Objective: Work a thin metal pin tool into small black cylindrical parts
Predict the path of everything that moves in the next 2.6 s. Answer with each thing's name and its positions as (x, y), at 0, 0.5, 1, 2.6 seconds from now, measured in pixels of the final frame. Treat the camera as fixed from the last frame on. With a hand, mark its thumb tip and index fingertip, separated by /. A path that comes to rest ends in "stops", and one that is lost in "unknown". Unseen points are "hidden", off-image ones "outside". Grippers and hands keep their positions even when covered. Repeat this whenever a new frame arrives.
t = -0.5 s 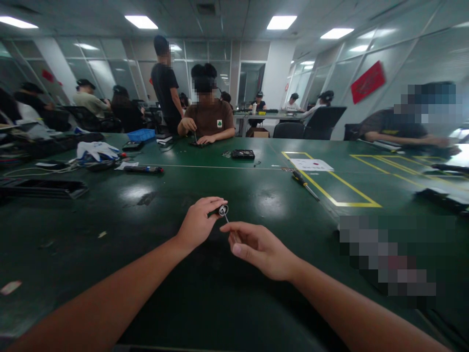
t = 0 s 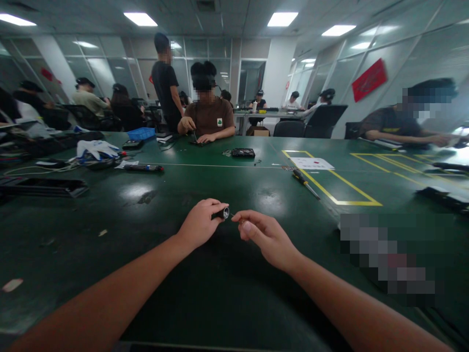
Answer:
thin metal pin tool with amber handle: (241, 225) (243, 221) (244, 220) (261, 200)
left hand: (222, 216)/(229, 205) (223, 218)/(232, 209) (223, 218)/(232, 208) (239, 223)/(232, 221)
right hand: (241, 222)/(232, 223) (249, 214)/(235, 218) (249, 212)/(237, 217) (255, 203)/(252, 197)

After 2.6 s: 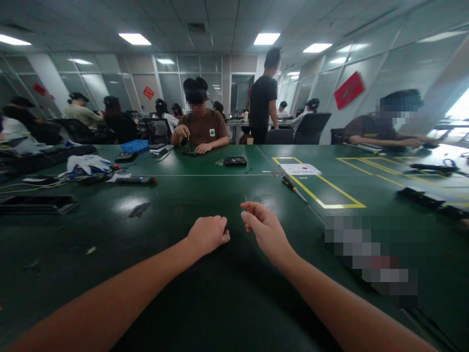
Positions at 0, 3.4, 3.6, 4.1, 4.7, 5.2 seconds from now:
small black cylinder with silver rim: hidden (102, 208) (171, 216) (225, 229) (222, 224) (223, 224)
thin metal pin tool with amber handle: (248, 208) (251, 210) (256, 208) (261, 218) (249, 225) (249, 228)
left hand: (229, 232)/(223, 230) (105, 198)/(115, 198) (178, 215)/(179, 205) (225, 233)/(230, 220) (225, 231)/(227, 216) (224, 230)/(227, 215)
right hand: (241, 212)/(239, 206) (238, 212)/(239, 203) (245, 208)/(243, 200) (252, 214)/(246, 216) (242, 225)/(236, 227) (242, 228)/(236, 228)

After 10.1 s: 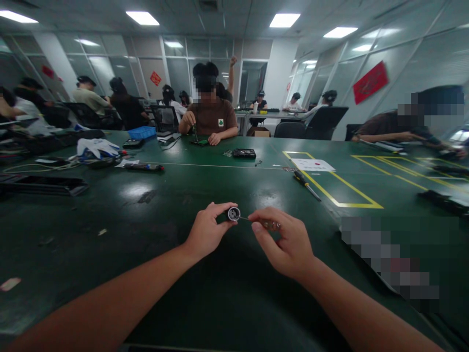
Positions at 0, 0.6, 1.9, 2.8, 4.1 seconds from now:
thin metal pin tool with amber handle: (263, 223) (261, 224) (256, 227) (257, 222) (256, 214)
left hand: (235, 220)/(239, 206) (235, 219)/(238, 206) (236, 219)/(239, 208) (236, 223)/(235, 208) (230, 220)/(236, 215)
right hand: (255, 223)/(248, 221) (254, 225)/(246, 222) (248, 229)/(240, 225) (247, 222)/(240, 222) (250, 214)/(243, 214)

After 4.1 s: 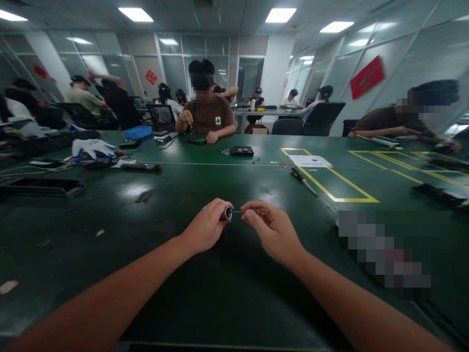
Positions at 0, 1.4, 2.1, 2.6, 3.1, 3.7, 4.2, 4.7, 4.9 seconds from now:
thin metal pin tool with amber handle: (254, 211) (251, 211) (253, 207) (252, 212) (252, 210) (249, 213) (259, 207) (238, 234) (239, 233)
left hand: (228, 218)/(234, 213) (224, 217)/(229, 212) (224, 219)/(229, 211) (226, 219)/(231, 215) (225, 220)/(230, 214) (226, 221)/(230, 216) (223, 220)/(227, 212) stops
right hand: (247, 212)/(240, 212) (244, 210)/(238, 210) (249, 204)/(243, 205) (243, 209)/(239, 211) (245, 206)/(242, 208) (242, 210)/(239, 210) (252, 205)/(247, 205) (234, 237)/(221, 232) (234, 235)/(221, 230)

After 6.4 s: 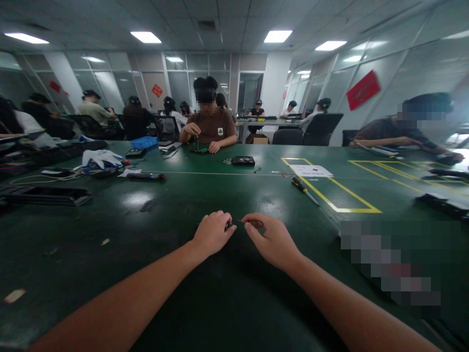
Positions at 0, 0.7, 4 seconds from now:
left hand: (235, 225)/(230, 227) (209, 201)/(210, 208) unknown

